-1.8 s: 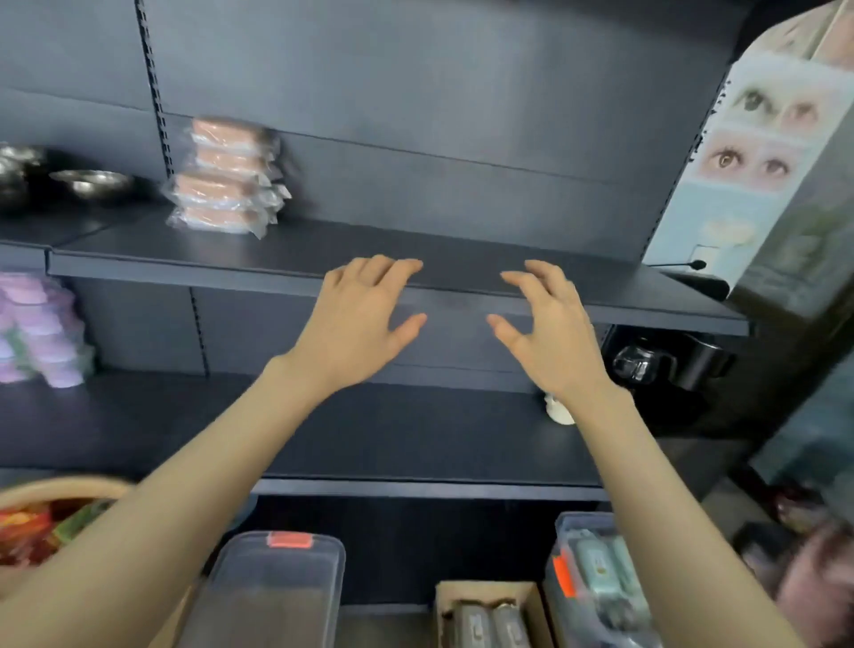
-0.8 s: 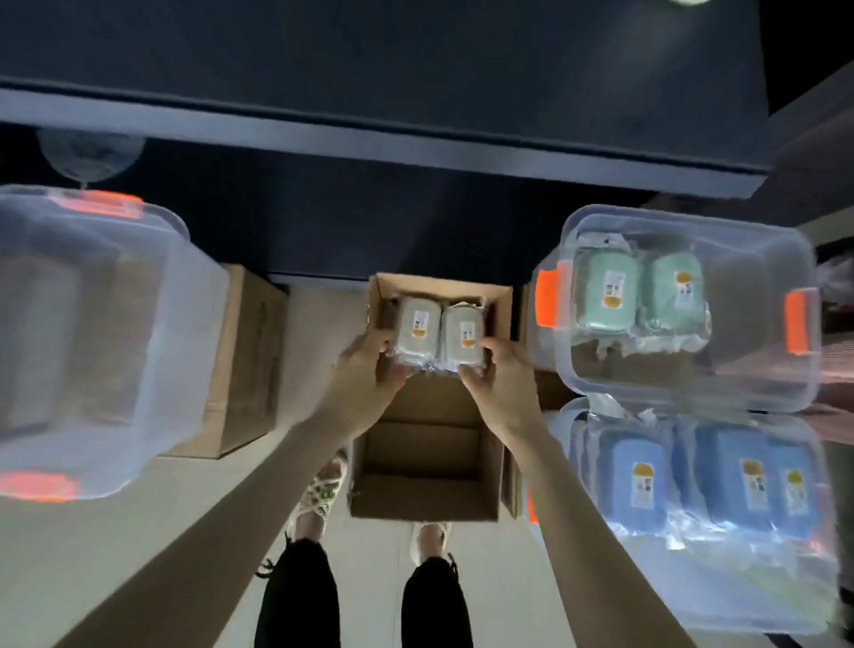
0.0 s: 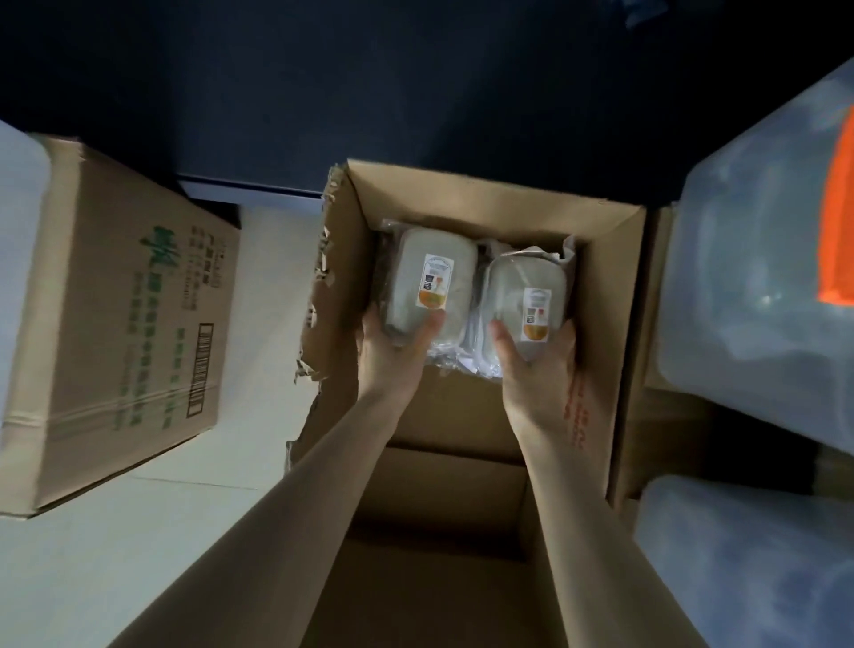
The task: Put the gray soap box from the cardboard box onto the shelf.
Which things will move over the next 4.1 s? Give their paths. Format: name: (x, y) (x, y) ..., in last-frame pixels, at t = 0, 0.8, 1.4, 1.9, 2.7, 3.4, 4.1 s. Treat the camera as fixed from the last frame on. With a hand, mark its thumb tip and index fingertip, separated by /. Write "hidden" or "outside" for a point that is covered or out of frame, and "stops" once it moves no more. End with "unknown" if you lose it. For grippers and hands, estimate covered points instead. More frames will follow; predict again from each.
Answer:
gray soap box: (430, 287) (398, 338) hidden hidden hidden hidden hidden
gray soap box: (523, 309) (518, 356) hidden hidden hidden hidden hidden
left hand: (444, 309)/(383, 297) (404, 382)/(375, 354) unknown
right hand: (492, 318)/(564, 314) (463, 385)/(544, 363) unknown

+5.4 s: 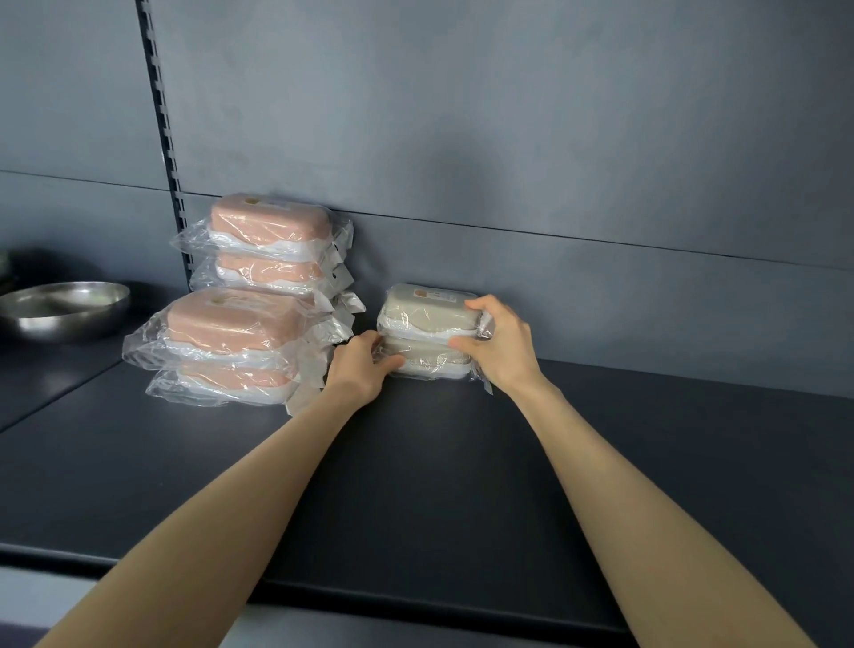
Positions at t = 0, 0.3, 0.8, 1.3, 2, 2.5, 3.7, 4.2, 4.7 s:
left hand: (400, 353)/(379, 340) (397, 353)/(375, 340) (391, 352)/(371, 343) (398, 365)/(368, 354) (630, 438)/(592, 286) unknown
right hand: (450, 338)/(463, 305) (448, 338)/(461, 304) (446, 339)/(459, 305) (453, 342)/(466, 292) (745, 397)/(775, 274) unknown

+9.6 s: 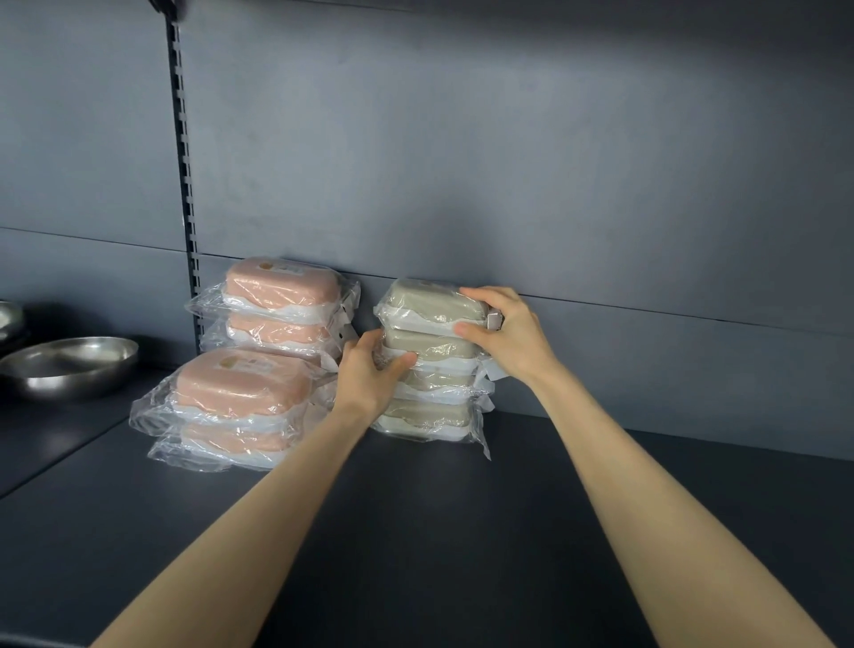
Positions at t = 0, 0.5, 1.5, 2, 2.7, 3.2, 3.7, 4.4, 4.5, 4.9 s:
left hand: (413, 352)/(381, 328) (415, 351)/(374, 331) (444, 324)/(410, 226) unknown
right hand: (455, 325)/(459, 288) (453, 324)/(456, 288) (567, 308)/(578, 234) unknown

